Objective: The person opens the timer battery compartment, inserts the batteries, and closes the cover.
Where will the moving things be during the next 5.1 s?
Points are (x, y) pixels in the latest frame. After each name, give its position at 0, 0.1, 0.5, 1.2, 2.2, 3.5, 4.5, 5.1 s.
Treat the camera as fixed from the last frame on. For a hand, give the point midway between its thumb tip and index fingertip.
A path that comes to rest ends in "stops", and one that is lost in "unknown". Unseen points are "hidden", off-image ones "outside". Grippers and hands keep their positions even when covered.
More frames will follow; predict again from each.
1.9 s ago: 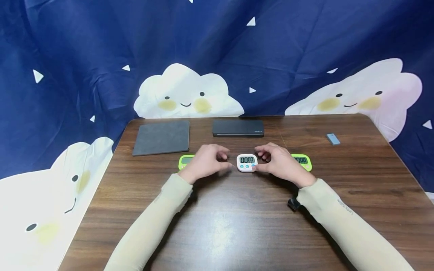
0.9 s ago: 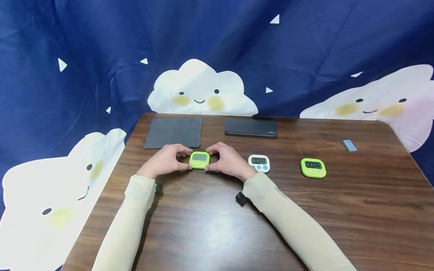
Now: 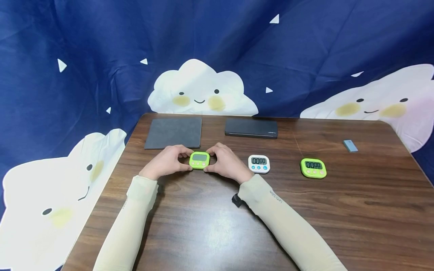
green digital timer: (199, 160) (200, 160) (200, 158) (220, 130) (232, 132) (227, 130) (231, 130) (232, 136)
left hand: (198, 161) (198, 162) (199, 159) (216, 131) (228, 133) (222, 130) (227, 134) (229, 137)
right hand: (210, 162) (210, 162) (211, 158) (233, 132) (247, 133) (242, 132) (246, 131) (247, 135)

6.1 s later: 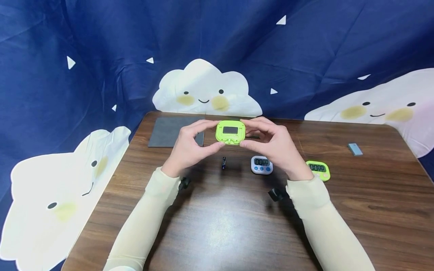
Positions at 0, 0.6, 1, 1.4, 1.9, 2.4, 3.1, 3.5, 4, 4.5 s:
green digital timer: (231, 132) (232, 132) (232, 129) (230, 130) (226, 131) (226, 124) (222, 122) (223, 125) (209, 115) (213, 117)
green battery cover: (231, 123) (235, 124) (237, 122) (236, 123) (233, 126) (234, 121) (229, 119) (229, 118) (220, 136) (221, 177)
left hand: (228, 134) (228, 133) (231, 133) (232, 133) (229, 133) (229, 123) (225, 122) (227, 125) (212, 116) (215, 118)
right hand: (245, 133) (244, 135) (243, 133) (244, 134) (240, 131) (240, 121) (235, 119) (233, 117) (224, 132) (224, 171)

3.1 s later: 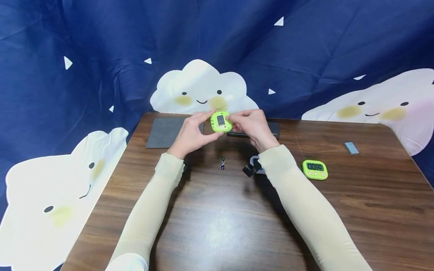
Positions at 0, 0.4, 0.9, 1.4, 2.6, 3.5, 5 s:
green digital timer: (221, 122) (222, 126) (208, 116) stops
green battery cover: (228, 119) (227, 118) (219, 136) (220, 177) (226, 188) stops
left hand: (223, 122) (226, 126) (211, 117) stops
right hand: (234, 119) (232, 118) (223, 132) (224, 172) (227, 184) (230, 184) (227, 164)

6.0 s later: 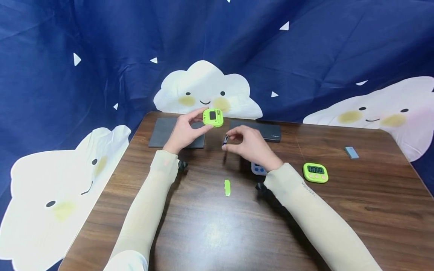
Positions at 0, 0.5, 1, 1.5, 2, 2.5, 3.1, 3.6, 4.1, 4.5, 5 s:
small black battery: (225, 140) (221, 118) (221, 118) (221, 118) (223, 119) (223, 120) (223, 121) (222, 121) (220, 119) stops
right hand: (230, 142) (227, 119) (226, 120) (227, 119) (229, 119) (228, 120) (229, 120) (229, 121) (228, 164) (232, 189) (232, 190)

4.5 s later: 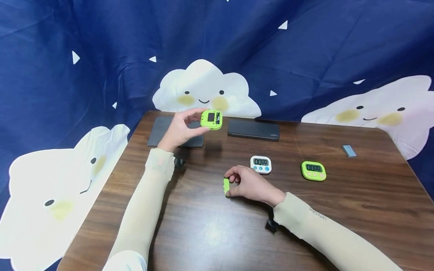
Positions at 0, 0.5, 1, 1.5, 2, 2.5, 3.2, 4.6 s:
green battery cover: (227, 187) (226, 188) (226, 188) (226, 188) (224, 148) (223, 116) (225, 118) (223, 119)
right hand: (231, 187) (231, 189) (231, 189) (231, 189) (229, 148) (229, 118) (231, 117) (228, 120)

